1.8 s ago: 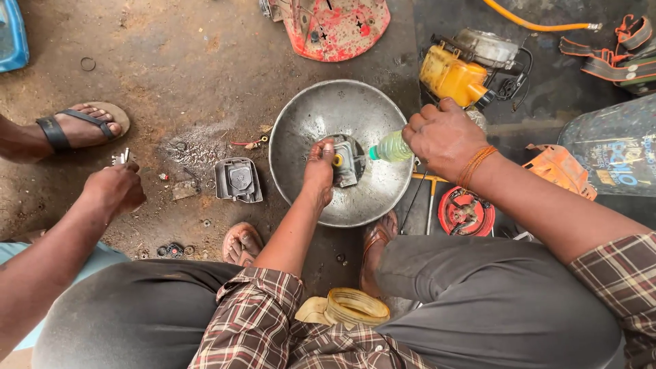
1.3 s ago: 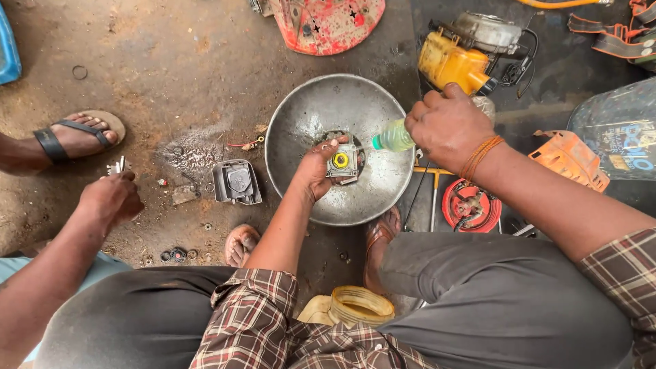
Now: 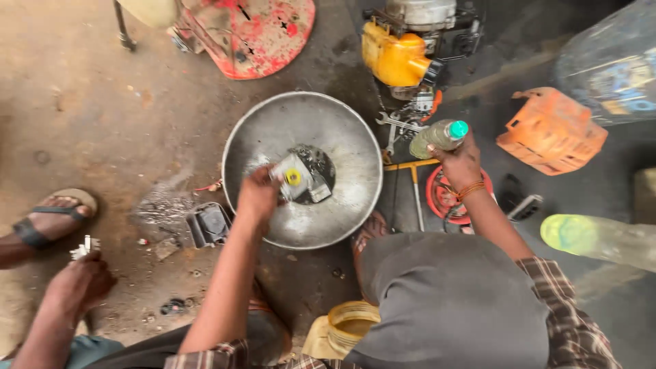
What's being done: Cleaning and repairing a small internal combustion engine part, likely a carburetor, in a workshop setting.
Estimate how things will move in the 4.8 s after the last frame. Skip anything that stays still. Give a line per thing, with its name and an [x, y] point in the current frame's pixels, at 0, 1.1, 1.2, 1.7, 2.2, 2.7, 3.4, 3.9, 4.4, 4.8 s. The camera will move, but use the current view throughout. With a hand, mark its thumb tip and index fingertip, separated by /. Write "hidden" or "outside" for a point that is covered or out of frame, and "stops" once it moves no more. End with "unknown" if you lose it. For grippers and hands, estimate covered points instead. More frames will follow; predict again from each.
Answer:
metal carburetor with yellow primer bulb: [292, 176] [371, 185] [400, 197] [511, 262] [515, 264] stops
black air filter base with orange lever: [523, 203] [523, 203] [523, 203] [523, 203] [528, 189] [515, 192] [399, 183] [354, 185] [287, 196] [285, 199]
small cleaning brush: [320, 191] [320, 191] [320, 191] [320, 191] [320, 191] [320, 191] [320, 191] [334, 191] [349, 191] [342, 186]
left hand: [281, 175]/[280, 162] [342, 190]/[332, 170] [321, 188]/[311, 172] [305, 183]/[297, 180] [292, 185]/[288, 187] [368, 192]/[367, 184] [376, 181]/[370, 170] [331, 180]/[333, 169] [263, 179]/[274, 184] [273, 181]/[266, 181]
right hand: [428, 146]/[443, 126] [373, 191]/[374, 174] [401, 201]/[404, 185] [514, 270]/[530, 271] [506, 192]/[546, 186] [479, 198]/[509, 190] [401, 189]/[404, 185] [478, 191]/[480, 189] [342, 195]/[342, 179] [311, 186]/[300, 168]

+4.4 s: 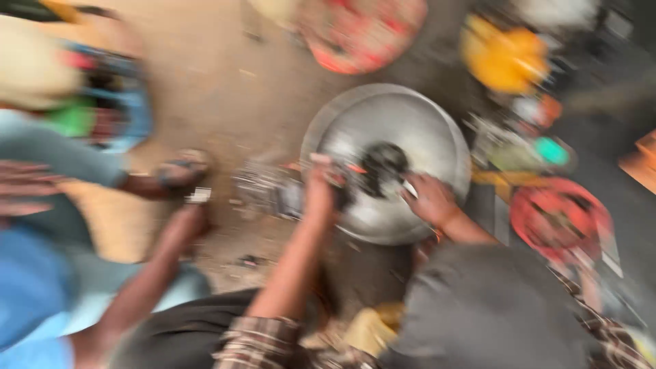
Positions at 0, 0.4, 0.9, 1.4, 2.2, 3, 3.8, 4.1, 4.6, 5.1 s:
black air filter base with orange lever: [341, 182] [335, 187] [347, 178] [352, 178] [348, 177] [360, 181] [353, 188] [346, 182] [356, 203] [350, 200]
small cleaning brush: [408, 189] [399, 182] [387, 172] [378, 176] [365, 181] [373, 164] [375, 167] [376, 167] [363, 177] [379, 167]
left hand: [323, 161]/[333, 168] [331, 165]/[327, 164] [329, 157]/[343, 151] [342, 168]/[351, 160] [325, 164]/[337, 158] [344, 174]/[354, 162] [339, 173]/[343, 166] [329, 166]/[346, 169] [351, 182]/[362, 184] [345, 176]/[358, 176]
right hand: [400, 191]/[405, 174] [373, 176]/[367, 156] [385, 177]/[380, 165] [371, 184]/[358, 174] [366, 190]/[358, 188] [366, 176]/[362, 170] [364, 190]/[366, 178] [384, 169]/[377, 164] [353, 190]/[350, 185] [387, 170]/[381, 160]

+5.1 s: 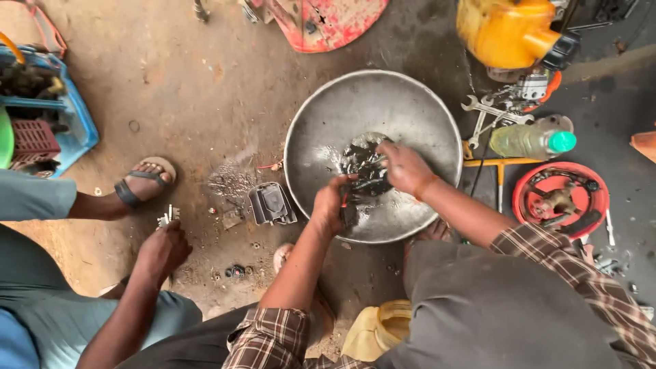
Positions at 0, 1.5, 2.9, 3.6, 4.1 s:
black air filter base with orange lever: [348, 202] [350, 185] [358, 193] [348, 186] [350, 177]
left hand: [342, 173]/[355, 172] [335, 170]/[339, 157] [347, 173]/[360, 160] [331, 155]/[334, 162] [342, 166]/[331, 166]
right hand: [387, 161]/[380, 151] [382, 182]/[376, 177] [374, 167]/[364, 157] [383, 165]/[380, 157] [383, 162]/[380, 153]

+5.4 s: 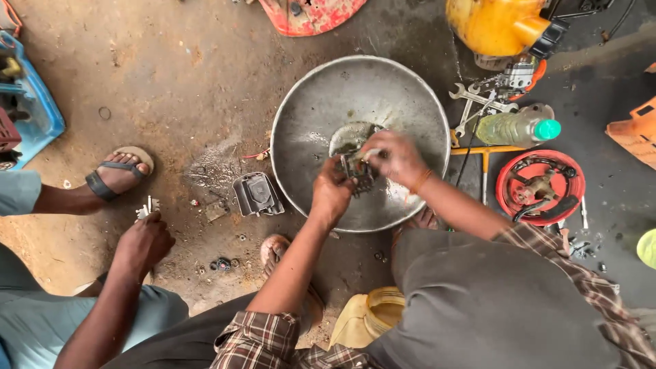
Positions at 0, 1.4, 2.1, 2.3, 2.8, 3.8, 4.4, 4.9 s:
small plastic bottle with teal cap: [516, 129] [364, 172] [359, 163] [356, 161] [363, 158] [417, 162] [508, 128] [497, 112]
black air filter base with orange lever: [355, 170] [334, 174] [324, 154] [326, 156] [328, 161] [340, 186] [328, 167] [380, 165]
left hand: [353, 183]/[342, 160] [331, 173]/[326, 156] [327, 171]/[321, 144] [322, 170]/[320, 144] [312, 165]/[308, 137] [317, 164]/[331, 157] [339, 170]/[308, 154] [407, 178]/[375, 149]
right hand: [364, 157]/[365, 151] [388, 167]/[379, 152] [376, 173]/[378, 156] [372, 174]/[375, 156] [383, 175]/[370, 151] [431, 192]/[412, 161] [490, 143]/[515, 124] [420, 204]/[422, 167]

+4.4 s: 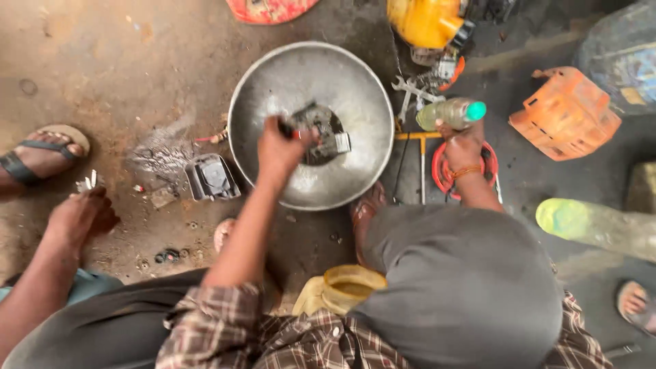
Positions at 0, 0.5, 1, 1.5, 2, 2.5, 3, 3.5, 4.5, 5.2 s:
small plastic bottle with teal cap: [449, 114] [439, 101] stops
black air filter base with orange lever: [301, 133] [342, 135] [477, 209] [511, 194] [515, 184] stops
small cleaning brush: [339, 142] [339, 142] [339, 142] [339, 142] [339, 142] [339, 142] [339, 142] [339, 142] hidden [331, 110]
orange plastic engine cover: [565, 114] [565, 114] [565, 114] [565, 114] outside outside outside [291, 82] [278, 85] [275, 85]
left hand: [314, 133]/[282, 119] [374, 143]/[346, 117] [327, 131]/[316, 118] [318, 135]/[310, 130] [311, 148]/[306, 145] [319, 151]/[312, 148] [356, 114]/[349, 107] [248, 105]/[259, 102] [300, 137]/[271, 110] [315, 132]/[283, 119]
right hand: [438, 121]/[457, 105] [383, 172]/[383, 140] [476, 226]/[484, 211] [516, 194]/[558, 186] [630, 128]/[591, 131] [616, 96]/[581, 83] outside [352, 61]/[328, 69] [342, 152]/[332, 139] [317, 100]/[316, 95]

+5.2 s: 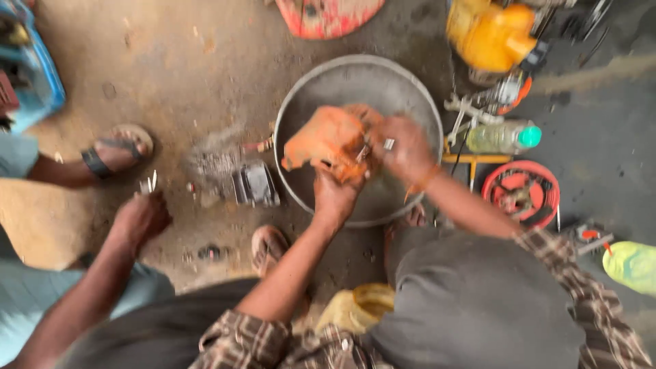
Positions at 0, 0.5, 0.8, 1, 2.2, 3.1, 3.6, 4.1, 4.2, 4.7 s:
small cleaning brush: [385, 145] [374, 162] [392, 137] [391, 143] [385, 177] [379, 158] [375, 146] [357, 158] [364, 147] hidden
orange plastic engine cover: [331, 142] [332, 139] [335, 140] [337, 133] [367, 197] [354, 167] [336, 155] [331, 156] [334, 157] [341, 176]
left hand: [366, 172]/[335, 154] [365, 169]/[333, 147] [364, 173]/[336, 151] [358, 175]/[336, 148] [363, 175]/[365, 134] [359, 168]/[323, 141] [328, 152]/[332, 164] [332, 158]/[333, 167] [326, 158]/[328, 165] [313, 170]/[310, 153]
right hand: [372, 141]/[371, 136] [366, 155]/[366, 146] [374, 146]/[376, 139] [360, 164]/[359, 160] [381, 167]/[380, 152] [390, 159]/[388, 149] [354, 148]/[347, 135] [342, 140]/[335, 128] [348, 147]/[341, 136] [382, 159]/[374, 138]

